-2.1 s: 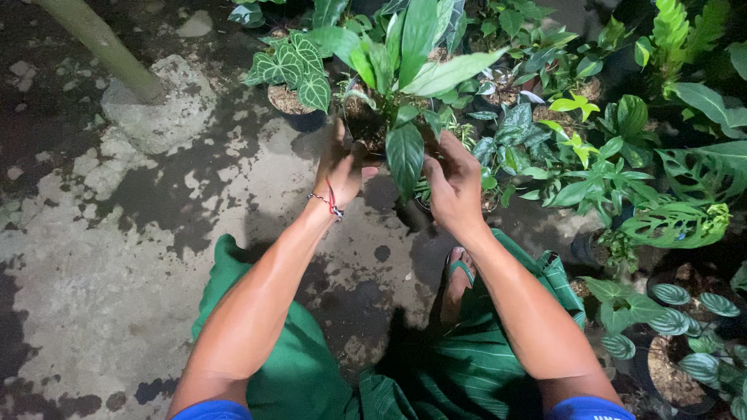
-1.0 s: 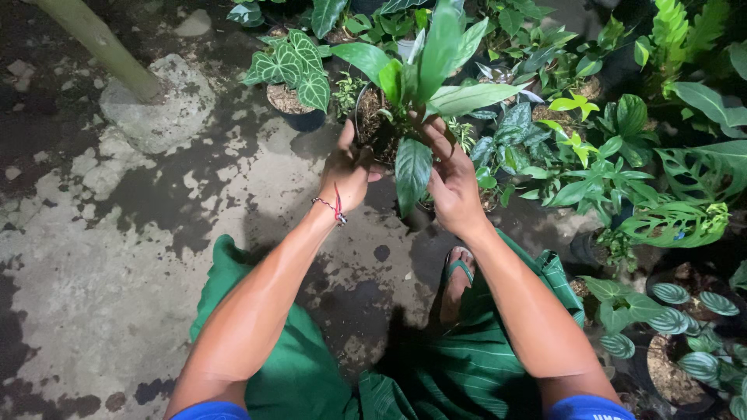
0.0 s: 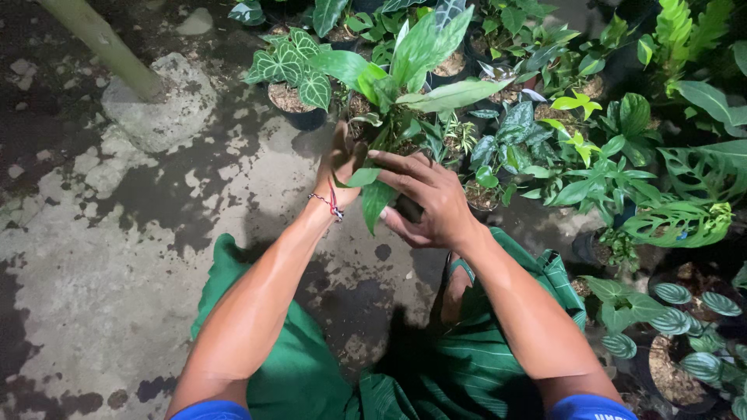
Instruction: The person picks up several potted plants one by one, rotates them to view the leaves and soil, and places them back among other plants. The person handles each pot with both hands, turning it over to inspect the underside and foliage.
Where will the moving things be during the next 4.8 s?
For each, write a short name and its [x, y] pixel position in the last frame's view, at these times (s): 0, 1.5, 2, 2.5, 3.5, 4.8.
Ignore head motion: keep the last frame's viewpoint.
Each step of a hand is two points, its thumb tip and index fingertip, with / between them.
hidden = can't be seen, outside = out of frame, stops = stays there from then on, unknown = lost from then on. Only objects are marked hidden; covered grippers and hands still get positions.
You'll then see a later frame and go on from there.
potted peace lily with long pointed leaves: [391, 117] [383, 108] [397, 96] [437, 101] [404, 111] [413, 115]
left hand: [365, 142]/[350, 119] [366, 136]/[369, 149] [389, 144]/[379, 136] [396, 153]/[384, 128] [364, 140]/[379, 148] [379, 155]/[386, 153]
right hand: [383, 210]/[377, 173] [482, 123]/[475, 118] [420, 144]/[414, 170] [478, 131]/[466, 164] [465, 120]/[462, 137] [412, 159]/[418, 124]

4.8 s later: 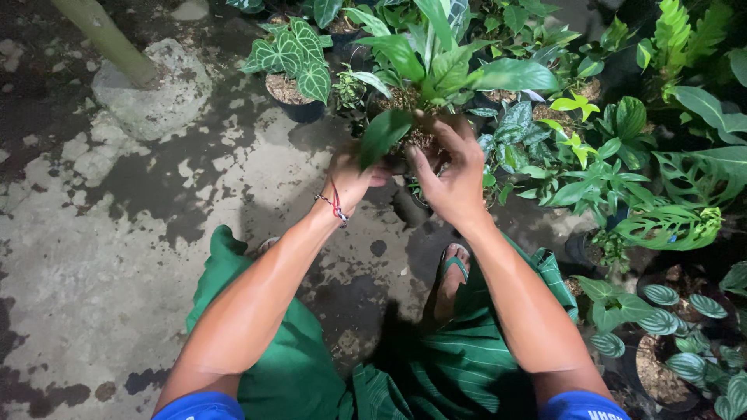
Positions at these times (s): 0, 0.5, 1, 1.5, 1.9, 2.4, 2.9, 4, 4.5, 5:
left hand: [379, 147]/[386, 146] [379, 147]/[386, 141] [378, 146]/[383, 149] [388, 150]/[388, 160] [373, 155]/[379, 156] [381, 151]/[387, 154] [380, 151]/[386, 157] [383, 151]/[387, 150] [391, 159]/[389, 153] [382, 144]/[390, 153]
right hand: [414, 152]/[422, 116] [408, 157]/[415, 118] [408, 159]/[413, 125] [411, 155]/[414, 124] [410, 153]/[416, 122] [409, 158]/[411, 131] [406, 160]/[405, 132] [407, 159]/[412, 126] [405, 166]/[412, 127] [403, 163]/[415, 112]

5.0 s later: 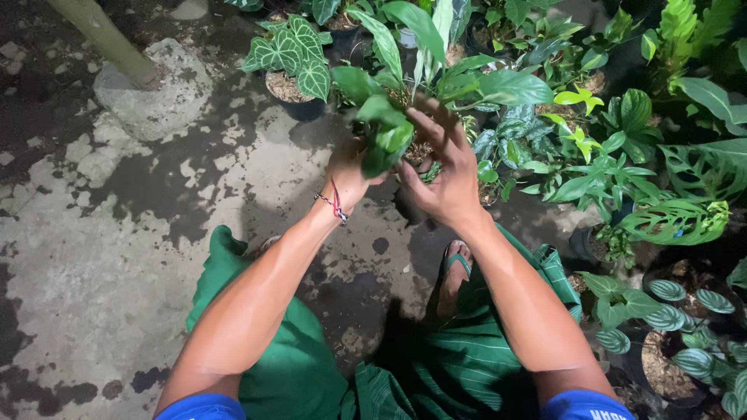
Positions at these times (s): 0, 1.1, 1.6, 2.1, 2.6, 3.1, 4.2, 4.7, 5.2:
potted peace lily with long pointed leaves: [406, 103] [405, 101] [381, 96] [381, 91] [381, 88] [368, 81] [365, 83] [370, 85] [372, 86]
left hand: [380, 143]/[389, 151] [379, 135]/[384, 162] [354, 129]/[358, 137] [352, 120]/[361, 136] [351, 123]/[359, 136] [339, 118]/[352, 126] [348, 121]/[357, 132] stops
right hand: [401, 161]/[411, 109] [402, 168]/[414, 111] [414, 160]/[417, 154] [432, 159]/[396, 171] [386, 174]/[388, 185] [383, 182]/[385, 189] [369, 210]/[374, 209] [373, 189]/[380, 182] [381, 179]/[383, 172]

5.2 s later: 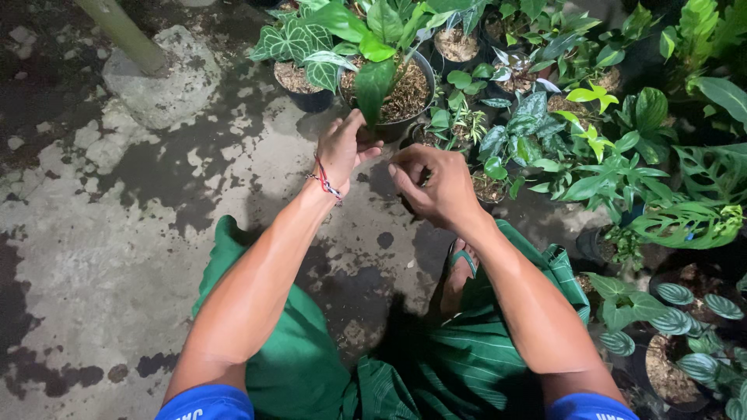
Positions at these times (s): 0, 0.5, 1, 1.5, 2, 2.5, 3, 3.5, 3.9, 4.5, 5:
potted peace lily with long pointed leaves: [388, 75] [392, 76] [399, 87] [408, 91] [413, 91] [410, 92] [404, 83] [420, 87] [435, 97] [484, 109] [623, 197]
left hand: [359, 109]/[373, 121] [358, 113]/[374, 117] [362, 122]/[370, 131] [376, 122]/[379, 119] [374, 124]/[378, 138] [372, 132]/[382, 124] [368, 118]/[377, 126] [368, 118]/[380, 125] [384, 118]/[393, 138] [412, 155]/[410, 149] [412, 143]/[404, 138]
right hand: [393, 170]/[395, 163] [409, 150]/[411, 151] [434, 128]/[426, 133] [509, 112]/[485, 109] [491, 105]/[482, 112] [509, 101]/[488, 126] [547, 94]/[490, 105] [435, 129]/[421, 150] [456, 125]/[441, 155] [505, 125]/[489, 148] [643, 233]/[623, 234]

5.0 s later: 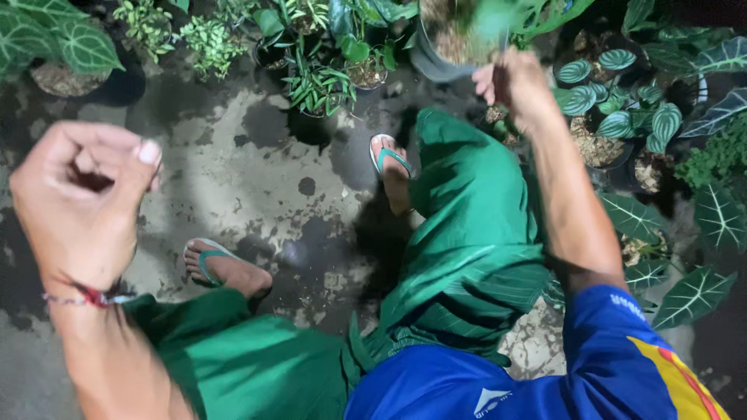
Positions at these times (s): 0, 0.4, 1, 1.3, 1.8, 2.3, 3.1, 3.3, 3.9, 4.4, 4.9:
potted peace lily with long pointed leaves: [465, 29] [444, 81] [417, 71] [424, 84] stops
potted philodendron with lobed leaves: [449, 9] [449, 9] [441, 1] outside outside outside [203, 26] [192, 52] [90, 24] outside [20, 50]
left hand: [149, 145]/[131, 147] [162, 167]/[143, 161] [170, 227]/[154, 210] [142, 298]/[131, 280] [165, 266]/[156, 246] [175, 174]/[162, 158] [175, 125]/[182, 104] [194, 133]/[209, 112] [165, 96]/[198, 106] [69, 109]/[125, 110] [81, 106]/[138, 107]
right hand: [505, 53]/[490, 66] [450, 111]/[438, 123] [421, 101]/[406, 110] [439, 44]/[435, 48] [442, 24]/[426, 30] outside [301, 49]/[304, 33] [313, 71]/[294, 34] [271, 13]/[255, 12] [245, 54]/[220, 74] [224, 92]/[205, 90]

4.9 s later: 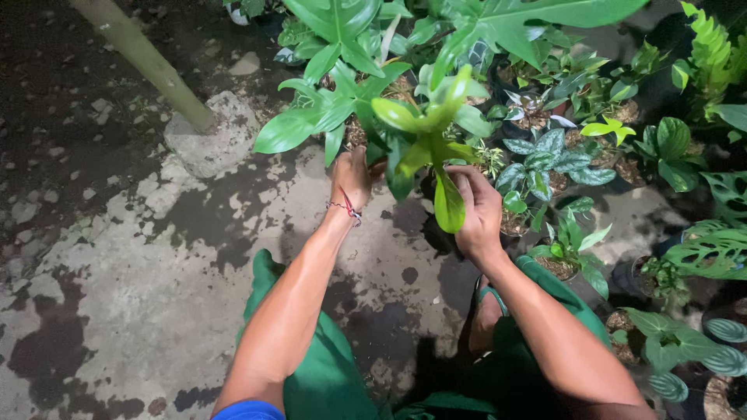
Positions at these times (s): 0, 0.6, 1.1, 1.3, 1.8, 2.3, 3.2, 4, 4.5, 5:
potted philodendron with lobed leaves: [383, 114] [392, 107] [403, 112] [402, 112] [387, 112] [383, 111] [376, 105] [345, 91] [363, 99] [381, 104]
left hand: [359, 144]/[381, 159] [375, 149]/[390, 170] [385, 152]/[398, 175] [384, 151]/[394, 164] [386, 157]/[385, 168] [348, 137]/[355, 145] [344, 130]/[355, 147] [339, 133]/[359, 145] [355, 140]/[370, 144] [363, 143]/[375, 151]
right hand: [459, 177]/[445, 171] [424, 177]/[422, 178] [507, 139]/[495, 162] [505, 142]/[495, 163] [411, 195]/[420, 207] [394, 209]/[408, 210] [401, 205]/[414, 203] [414, 186]/[419, 187] [407, 195]/[422, 150] [420, 180]/[432, 145]

